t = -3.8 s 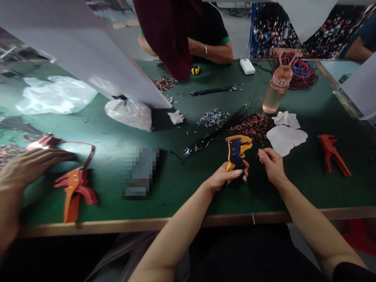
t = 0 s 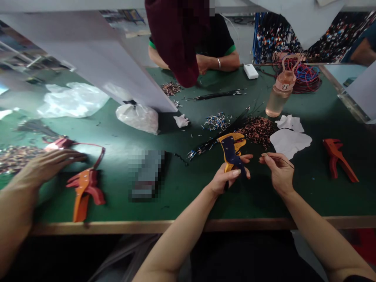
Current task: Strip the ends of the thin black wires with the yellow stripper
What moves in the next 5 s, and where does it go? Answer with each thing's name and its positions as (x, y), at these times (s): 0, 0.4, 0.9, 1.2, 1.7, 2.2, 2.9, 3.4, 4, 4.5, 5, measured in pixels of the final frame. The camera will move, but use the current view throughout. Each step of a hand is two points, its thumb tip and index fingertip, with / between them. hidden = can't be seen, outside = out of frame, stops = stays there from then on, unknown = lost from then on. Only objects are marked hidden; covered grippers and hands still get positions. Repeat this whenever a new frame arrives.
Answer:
yellow and navy wire stripper: (231, 152) (232, 151) (234, 152) (242, 158) (246, 162) (247, 164) (241, 161) (243, 160) (246, 165) stops
thin black wire: (280, 158) (276, 160) (280, 168) (287, 175) (284, 187) (284, 186) (285, 184) (292, 160) (283, 158) (282, 158) (285, 159)
left hand: (240, 173)/(248, 162) (241, 171)/(249, 160) (243, 173)/(251, 160) (250, 181)/(257, 166) (253, 184)/(257, 172) (255, 182)/(253, 177) (253, 176)/(246, 178) (249, 185)/(256, 173) (252, 188)/(257, 178) (253, 185)/(253, 182) (254, 183)/(253, 179)
right hand: (264, 156)/(266, 156) (260, 158)/(261, 158) (263, 161)/(261, 164) (263, 162)/(262, 165) (258, 166)/(257, 170) (258, 166)/(258, 170) (259, 165)/(259, 170) (271, 154)/(270, 156) (266, 156)/(265, 157) (265, 157)/(264, 159) (268, 154)/(267, 159)

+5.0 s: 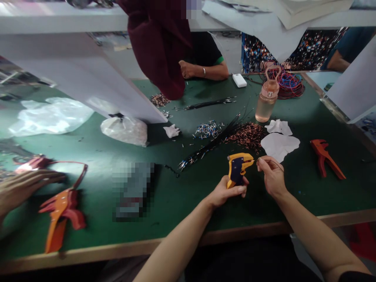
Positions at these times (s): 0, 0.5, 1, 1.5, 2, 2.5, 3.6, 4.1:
yellow and navy wire stripper: (236, 170) (233, 165) (226, 162) (236, 166) (233, 166) (231, 166) (228, 163) (237, 170)
thin black wire: (274, 162) (274, 187) (269, 188) (268, 190) (263, 195) (266, 195) (277, 171) (279, 165)
left hand: (246, 189)/(246, 185) (244, 188)/(246, 172) (236, 183)/(244, 165) (244, 186)/(249, 173) (246, 185)/(244, 181) (243, 178)/(237, 184) (236, 184)/(245, 168) (242, 193)/(250, 178)
right hand: (258, 159)/(257, 163) (253, 166)/(251, 169) (248, 169)/(245, 170) (252, 167)/(250, 170) (245, 172)/(243, 175) (247, 173)/(243, 176) (257, 159)/(257, 163) (259, 158)/(258, 163)

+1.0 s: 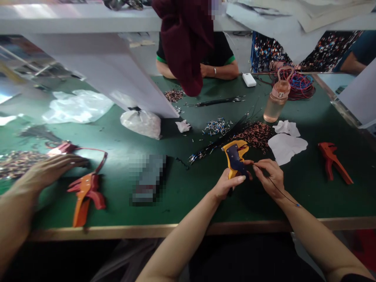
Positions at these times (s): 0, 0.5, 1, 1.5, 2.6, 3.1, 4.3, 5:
yellow and navy wire stripper: (234, 158) (243, 163) (241, 163) (239, 163) (236, 160) (244, 167) (239, 164) (228, 157)
thin black wire: (275, 186) (274, 187) (269, 192) (272, 192) (284, 170) (286, 165) (285, 167) (284, 178)
left hand: (244, 179)/(251, 163) (251, 182)/(256, 171) (253, 182)/(251, 178) (250, 174)/(244, 180) (244, 179)/(252, 166) (249, 188)/(257, 176) (249, 180)/(249, 178) (239, 173)/(246, 164)
right hand: (255, 166)/(252, 168) (259, 165)/(257, 167) (253, 169)/(251, 172) (254, 170)/(251, 172) (264, 158)/(264, 162) (266, 156)/(265, 161) (264, 158)/(265, 163) (264, 161)/(256, 190)

